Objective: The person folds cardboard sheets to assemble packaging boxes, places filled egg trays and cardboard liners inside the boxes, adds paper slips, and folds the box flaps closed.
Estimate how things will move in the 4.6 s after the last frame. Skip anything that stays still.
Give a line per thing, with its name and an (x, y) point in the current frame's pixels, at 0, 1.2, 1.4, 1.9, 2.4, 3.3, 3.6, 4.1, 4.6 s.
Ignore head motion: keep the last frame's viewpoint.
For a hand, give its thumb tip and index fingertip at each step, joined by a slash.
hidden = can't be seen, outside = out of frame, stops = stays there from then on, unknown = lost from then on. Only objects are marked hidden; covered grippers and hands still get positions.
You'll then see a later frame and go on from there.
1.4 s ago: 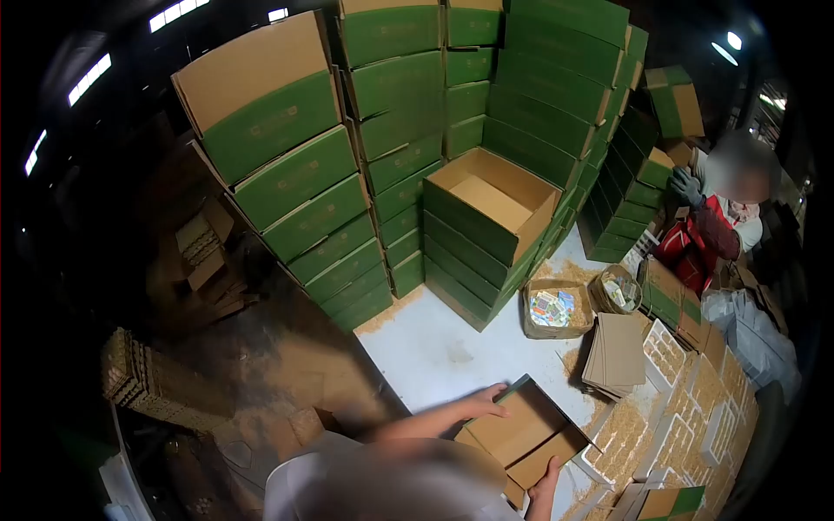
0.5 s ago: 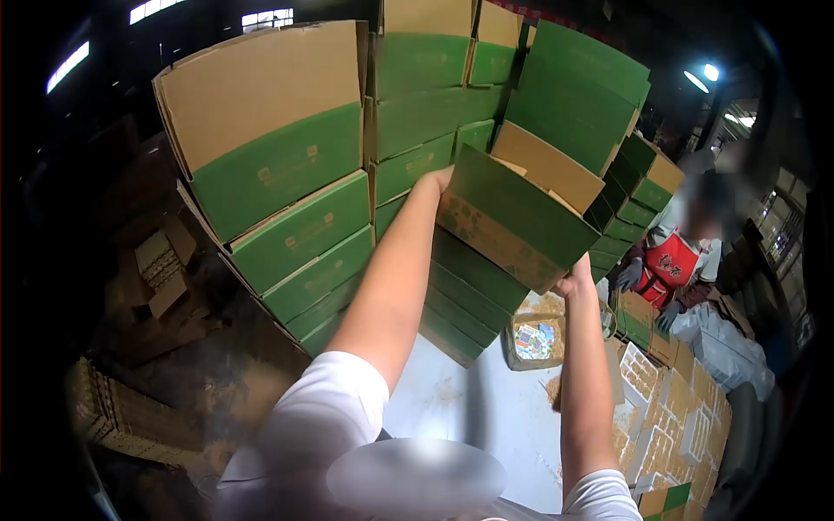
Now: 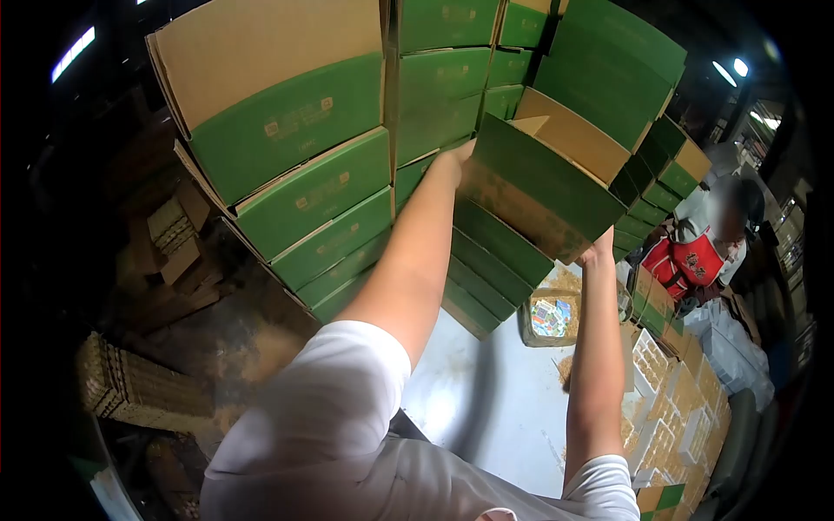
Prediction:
green and brown cardboard box: (545, 176) (553, 209) (554, 207) (534, 201) (522, 191) stops
green and brown cardboard box: (658, 503) (658, 503) (658, 503) (658, 503) (658, 503) (658, 503) outside (653, 482) (563, 471)
left hand: (500, 134)/(510, 158) (500, 180)/(504, 196) (493, 180)/(490, 194) (442, 229)/(445, 230) (501, 274)/(469, 254) (586, 501)/(588, 500) outside outside/(639, 487) (570, 475)/(556, 452)
right hand: (598, 195)/(578, 189) (594, 234)/(572, 236) (595, 238)/(574, 239) (579, 236)/(562, 234) (568, 258)/(561, 248) outside outside outside (561, 495)/(568, 470)

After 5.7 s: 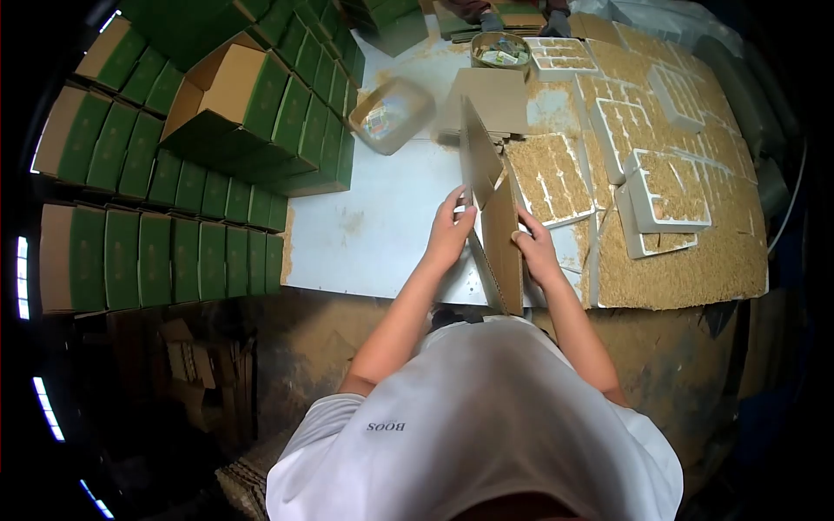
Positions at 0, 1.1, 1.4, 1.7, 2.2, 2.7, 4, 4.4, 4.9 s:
green and brown cardboard box: (491, 208) (457, 223) (464, 226) (465, 226) (417, 188) (444, 249) (432, 240) (403, 198) (417, 193)
white foam egg tray filled with husks: (549, 180) (549, 180) (549, 180) (549, 180) (549, 180) (549, 180) (549, 182) (542, 193) (510, 223)
left hand: (474, 210)/(464, 187) (424, 217)/(426, 189) (437, 215)/(421, 181) (455, 251)/(429, 229) (393, 252)/(343, 225) (401, 295)/(403, 275) (378, 234)/(375, 206) (352, 202)/(345, 178) (377, 182)/(379, 156)
right hand: (512, 236)/(512, 204) (479, 224)/(499, 221) (470, 180)/(477, 158) (473, 173)/(489, 161) (500, 177)/(484, 185) (492, 280)/(495, 262) (556, 218)/(573, 211) (560, 229)/(572, 218) (560, 216)/(547, 217)

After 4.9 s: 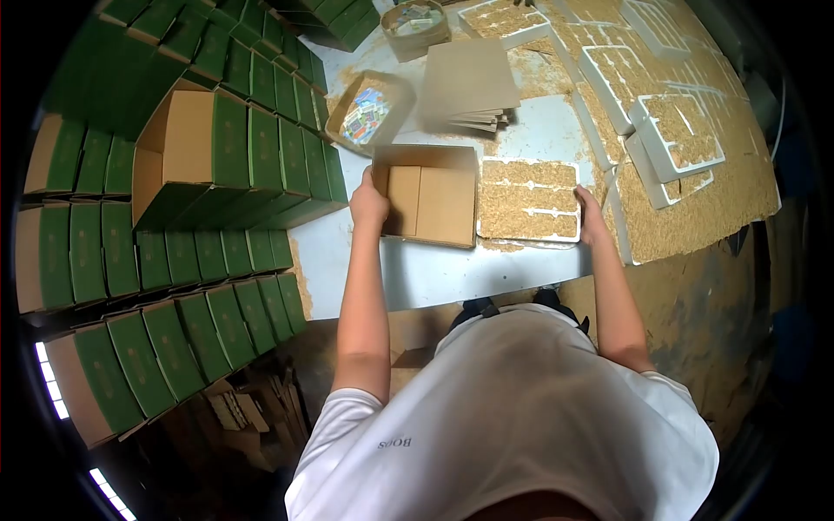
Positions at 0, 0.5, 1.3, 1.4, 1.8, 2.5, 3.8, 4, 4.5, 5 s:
green and brown cardboard box: (424, 195) (422, 197) (455, 187) (458, 189) (491, 213) (488, 230) (478, 198) (479, 198) (490, 197) (492, 196)
white foam egg tray filled with husks: (528, 201) (530, 201) (561, 149) (544, 143) (469, 150) (480, 170) (473, 177) (473, 178) (486, 179) (488, 183)
left hand: (378, 195)/(371, 166) (368, 194)/(364, 168) (405, 187)/(395, 176) (414, 186)/(403, 177) (426, 186)/(415, 174) (416, 183)/(415, 177) (414, 178)/(418, 175) (420, 181)/(421, 176) (434, 182)/(435, 178) (441, 188)/(431, 185)
right hand: (579, 184)/(564, 185) (582, 181)/(565, 189) (631, 137)/(603, 134) (617, 124)/(587, 123) (529, 119)/(506, 125) (537, 131)/(517, 138) (519, 130)/(523, 144) (525, 127)/(526, 143) (545, 126)/(527, 143) (528, 134)/(526, 142)

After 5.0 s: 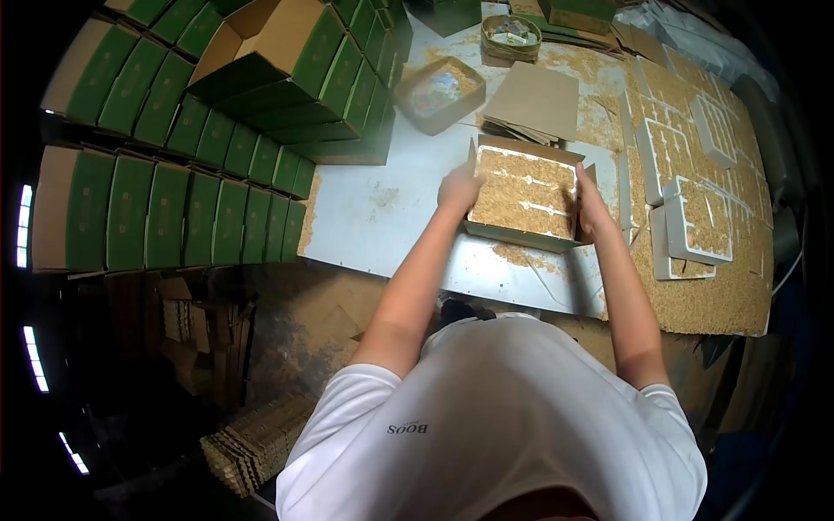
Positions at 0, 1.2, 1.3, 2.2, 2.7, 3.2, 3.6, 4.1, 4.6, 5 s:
green and brown cardboard box: (524, 204) (535, 192) (534, 193) (497, 209) stops
white foam egg tray filled with husks: (524, 193) (536, 196) (536, 195) (495, 216) stops
small printed paper slip: hidden hidden hidden hidden (429, 92) (436, 89) (438, 107) (493, 216) hidden hidden
brown cardboard liner sheet: (533, 100) (533, 100) (533, 100) (533, 100) (533, 100) (536, 97) (547, 93) (603, 96) (518, 188) (538, 205)
brown cardboard liner sheet: hidden hidden hidden hidden hidden hidden hidden hidden (587, 215) (610, 210)
left hand: (483, 178)/(474, 173) (483, 171)/(483, 169) (482, 173)/(482, 169) (428, 134)/(423, 127) (434, 113)/(428, 105) (436, 102)/(429, 102) (428, 107)/(427, 100) (481, 196)/(464, 165) (451, 201)/(455, 195) (461, 221)/(456, 210)
right hand: (578, 162)/(570, 172) (482, 205)/(486, 189) (482, 205)/(485, 191) (506, 216)/(508, 209) (582, 228)/(581, 223) (556, 137)/(553, 111) (584, 130)/(570, 113) (635, 169)/(640, 153) (572, 245)/(569, 236) (604, 251)/(605, 249)

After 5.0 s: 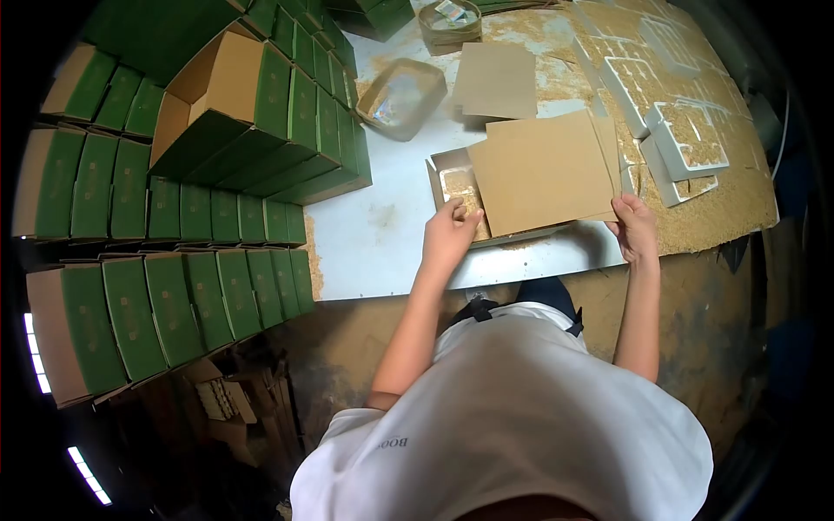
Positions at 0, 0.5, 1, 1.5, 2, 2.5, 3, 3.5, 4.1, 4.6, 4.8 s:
green and brown cardboard box: (459, 189) (459, 189) (459, 189) (459, 189) (501, 187) (494, 196) (503, 223) (387, 112) (191, 57) stops
brown cardboard liner sheet: (540, 175) (503, 182) (496, 195) (500, 195) (498, 207) (498, 207) (498, 207) (498, 207) hidden hidden hidden
brown cardboard liner sheet: (607, 156) (598, 139) (549, 62) (497, 82) stops
left hand: (472, 215)/(462, 206) (454, 199)/(450, 193) (450, 206)/(436, 181) (527, 216)/(496, 189) (439, 187)/(429, 162) (458, 208)/(454, 206) (469, 227)/(446, 197) (304, 137)/(288, 115) (124, 89)/(143, 81) (110, 89)/(135, 85) (120, 89)/(144, 85)
right hand: (616, 197)/(616, 196) (653, 170)/(645, 167) (607, 95)/(603, 95) (577, 139)/(569, 148) (563, 189)/(560, 177) (524, 206)/(531, 184) (535, 227)/(546, 202) (482, 123)/(457, 125) (206, 22)/(200, 49) (213, 14)/(205, 40) (206, 10)/(202, 36)

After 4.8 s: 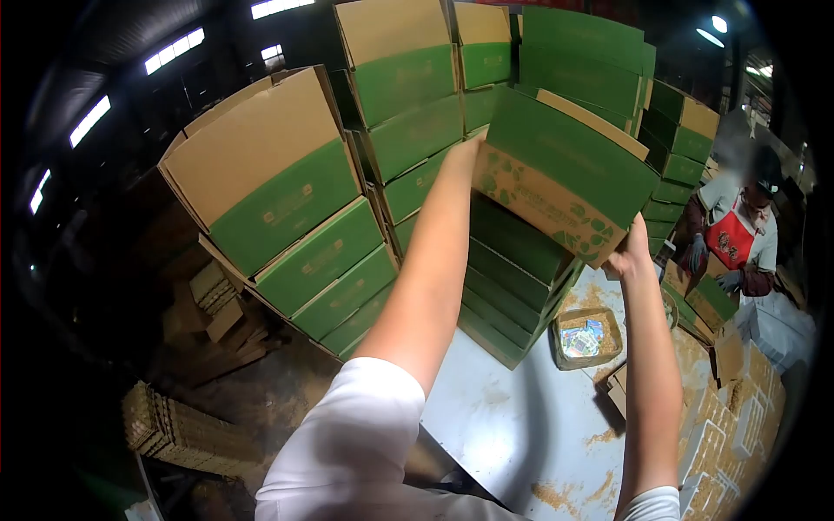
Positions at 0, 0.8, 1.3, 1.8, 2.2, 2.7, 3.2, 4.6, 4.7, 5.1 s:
green and brown cardboard box: (564, 176) (548, 189) (525, 181) (534, 183) stops
left hand: (515, 120)/(521, 141) (506, 151)/(515, 171) (520, 251)/(487, 207) (499, 400)/(498, 370) (439, 478)/(441, 472) (565, 489)/(567, 488) (456, 496)/(453, 498) unknown
right hand: (624, 194)/(597, 195) (597, 210)/(577, 205) (580, 216)/(587, 217) (559, 331)/(565, 318) outside outside outside unknown

